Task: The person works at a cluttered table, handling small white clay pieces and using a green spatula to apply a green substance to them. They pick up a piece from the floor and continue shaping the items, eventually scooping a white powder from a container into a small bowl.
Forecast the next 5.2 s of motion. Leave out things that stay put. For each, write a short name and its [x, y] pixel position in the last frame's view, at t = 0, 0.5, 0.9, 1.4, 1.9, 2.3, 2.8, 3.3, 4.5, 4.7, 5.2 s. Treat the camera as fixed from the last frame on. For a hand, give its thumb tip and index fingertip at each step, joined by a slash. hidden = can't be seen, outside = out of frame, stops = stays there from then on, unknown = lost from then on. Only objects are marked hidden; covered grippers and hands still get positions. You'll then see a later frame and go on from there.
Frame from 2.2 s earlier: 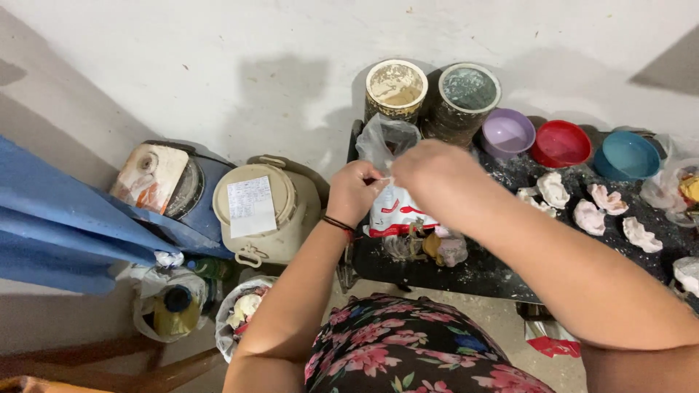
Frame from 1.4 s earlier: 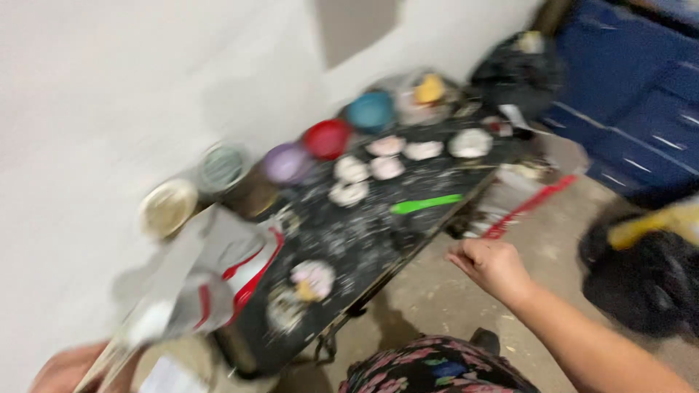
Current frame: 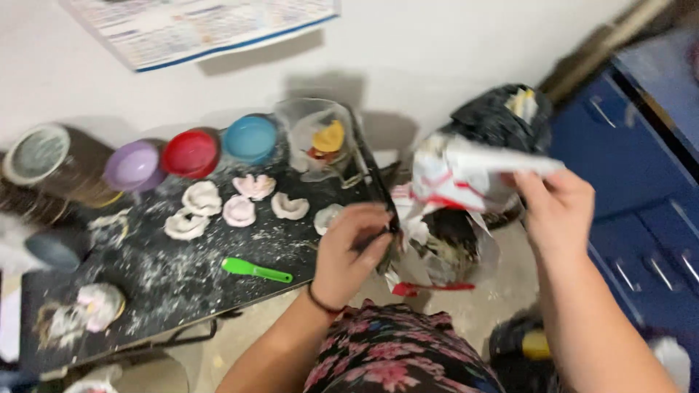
white and red plastic bag: [464, 177] [316, 74] [296, 83] [301, 93] stops
round white plaster cast: [328, 219] [328, 219] [328, 219] [328, 219] [328, 219] [331, 221] [173, 264] [72, 299] [100, 322] [105, 324] [104, 335]
metal articulator with green mold: [326, 252] [326, 252] [326, 252] [330, 250] [334, 248] [337, 247] [196, 283] [124, 297] [150, 325] [154, 327] [154, 336]
left hand: [387, 234]/[387, 223] [296, 367]/[298, 362] outside outside outside [162, 324]/[170, 312] [184, 304]/[182, 243] [71, 321]/[105, 255] [77, 346]/[113, 295] [89, 348]/[118, 297] [85, 344]/[125, 301]
right hand: [518, 171]/[512, 171] [342, 40]/[343, 47] [324, 79]/[330, 53] [301, 231]/[305, 235] [319, 238]/[324, 210] [332, 225]/[347, 218] [185, 276]/[191, 249] [93, 334]/[101, 282] [158, 321]/[147, 325] [161, 323]/[147, 328] [160, 326]/[148, 331]

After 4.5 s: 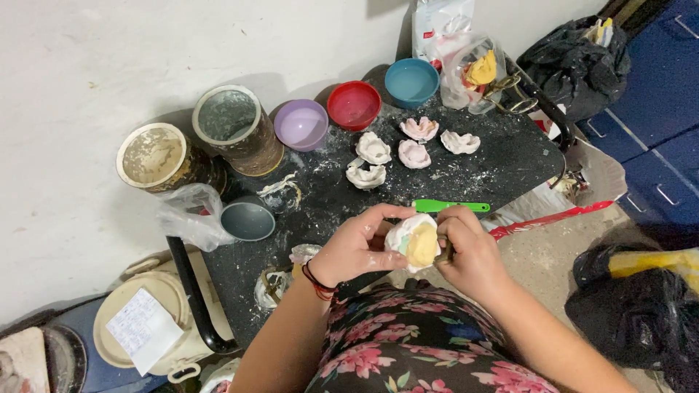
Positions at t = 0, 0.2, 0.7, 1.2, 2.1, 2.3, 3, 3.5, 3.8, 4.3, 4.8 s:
round white plaster cast: [411, 241] [413, 244] [419, 252] [418, 255] [409, 229] [409, 229] [386, 236] [392, 240] [375, 237] [390, 234] [416, 244]
metal articulator with green mold: [430, 247] [433, 249] [439, 257] [431, 264] [427, 233] [425, 233] [537, 204] [525, 221] [501, 224] [444, 219] [393, 215]
left hand: [407, 264]/[411, 216] [410, 267]/[415, 217] [409, 263]/[422, 221] [414, 250]/[428, 230] [430, 266]/[405, 195] [425, 270]/[409, 197] [391, 281]/[384, 203] [392, 284]/[395, 207] [376, 279]/[377, 206] [399, 281]/[384, 204] [426, 285]/[419, 209]
right hand: [439, 242]/[441, 242] [440, 244]/[443, 244] [445, 245]/[450, 246] [446, 250]/[450, 250] [432, 251]/[440, 237] [430, 251]/[440, 238] [512, 209]/[499, 199] [503, 224]/[492, 205] [486, 235]/[480, 231] [396, 235]/[403, 218] [432, 207]/[430, 203]

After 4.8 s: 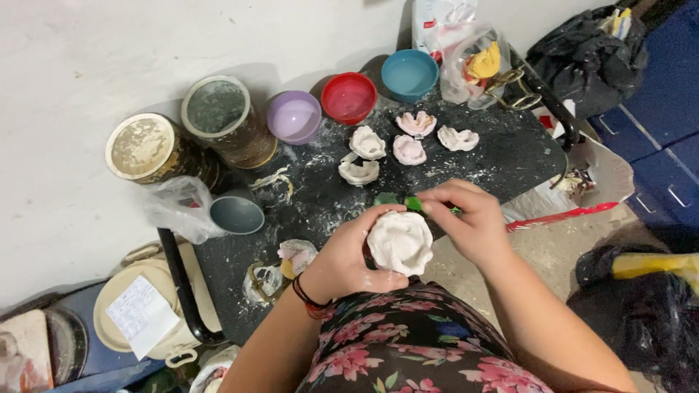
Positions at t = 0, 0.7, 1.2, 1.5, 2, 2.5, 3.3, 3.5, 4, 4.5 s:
round white plaster cast: [400, 242] [440, 248] [413, 216] [444, 173] [450, 164] stops
metal articulator with yellow and green mold: [278, 273] [278, 273] [278, 273] [278, 273] [278, 273] [283, 273] [290, 267] [303, 246] [311, 213] [311, 213]
pink plaster cast: [298, 255] [298, 255] [298, 255] [298, 255] [298, 255] [298, 255] [304, 253] [322, 234] [334, 216] [334, 216]
left hand: [407, 286]/[404, 206] [439, 274]/[442, 222] [424, 245]/[404, 201] [460, 194]/[435, 155] [451, 203]/[432, 161] [268, 288]/[245, 276] [299, 285]/[279, 265] [313, 262]/[293, 238] [306, 235]/[291, 200] [265, 248]/[256, 234]
right hand: [420, 204]/[419, 200] [462, 226]/[466, 229] [625, 168]/[657, 167] [607, 184]/[636, 159] [539, 187]/[542, 186] [397, 218]/[390, 208] [330, 260]/[322, 254] [351, 253]/[344, 246] [408, 252]/[408, 248] [405, 244]/[414, 247]

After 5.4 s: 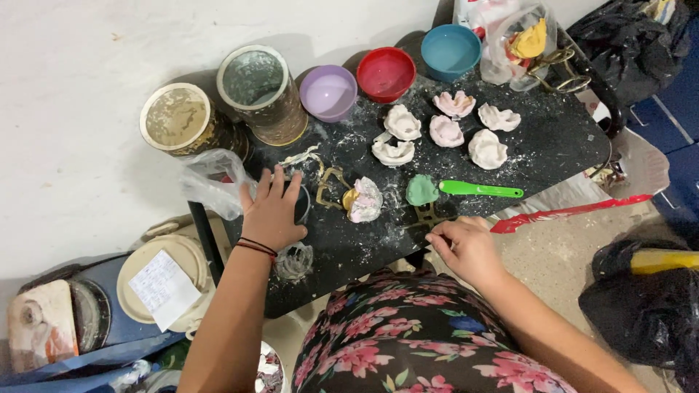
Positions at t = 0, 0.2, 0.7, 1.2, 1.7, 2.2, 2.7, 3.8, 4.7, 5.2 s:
metal articulator with green mold: [424, 201] [423, 200] [429, 198] [466, 217] [451, 208] [440, 200] [436, 195] stops
metal articulator with yellow and green mold: [344, 195] [344, 195] [344, 195] [344, 195] [344, 195] [344, 195] [347, 197] [361, 204] [395, 224] [401, 224]
pink plaster cast: [365, 200] [365, 200] [365, 200] [365, 200] [365, 200] [365, 200] [365, 198] [382, 200] [413, 219] [412, 217]
left hand: [302, 230]/[297, 174] [318, 230]/[305, 172] [369, 226]/[364, 199] [444, 238]/[448, 230] [434, 232]/[429, 201] [332, 221]/[328, 166] [330, 209]/[331, 165] [359, 194]/[346, 168] [376, 197]/[382, 186] [386, 193]/[385, 185]
right hand: [428, 236]/[434, 237] [430, 206]/[441, 178] [431, 199]/[433, 179] [470, 229]/[474, 198] [454, 200]/[454, 184] [444, 192]/[445, 179] [381, 201]/[365, 198] [400, 222]/[395, 195] [449, 220]/[433, 209] [434, 224]/[424, 209]

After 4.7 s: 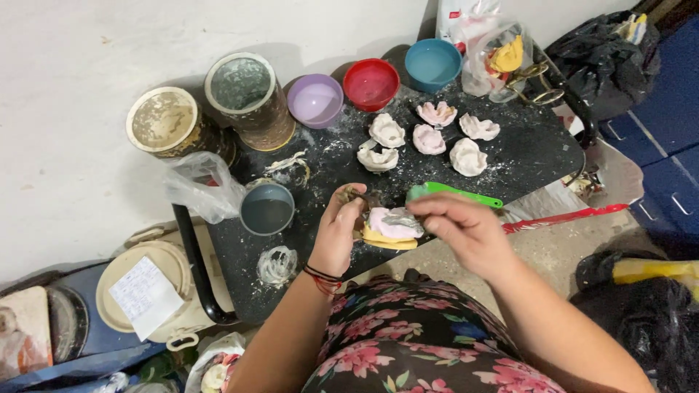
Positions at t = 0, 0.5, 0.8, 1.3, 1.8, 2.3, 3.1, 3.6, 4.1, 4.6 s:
metal articulator with yellow and green mold: [378, 227] [383, 226] [386, 228] [383, 224] [351, 232] [346, 227] [331, 226] stops
pink plaster cast: [395, 223] [393, 219] [398, 220] hidden hidden hidden [356, 321] [356, 321] [356, 321] [347, 321]
left hand: [358, 200]/[365, 190] [368, 196]/[368, 189] [375, 207]/[373, 195] [395, 244]/[374, 213] [345, 218]/[335, 183] [349, 216]/[349, 194] [360, 305]/[340, 282] outside outside outside
right hand: [426, 221]/[412, 210] [412, 225]/[403, 210] [419, 223]/[407, 212] [407, 193]/[394, 190] [467, 179]/[450, 174] [494, 213]/[481, 209] [452, 248]/[460, 244] [374, 332]/[374, 325] [361, 326]/[363, 322] [350, 324]/[346, 313]

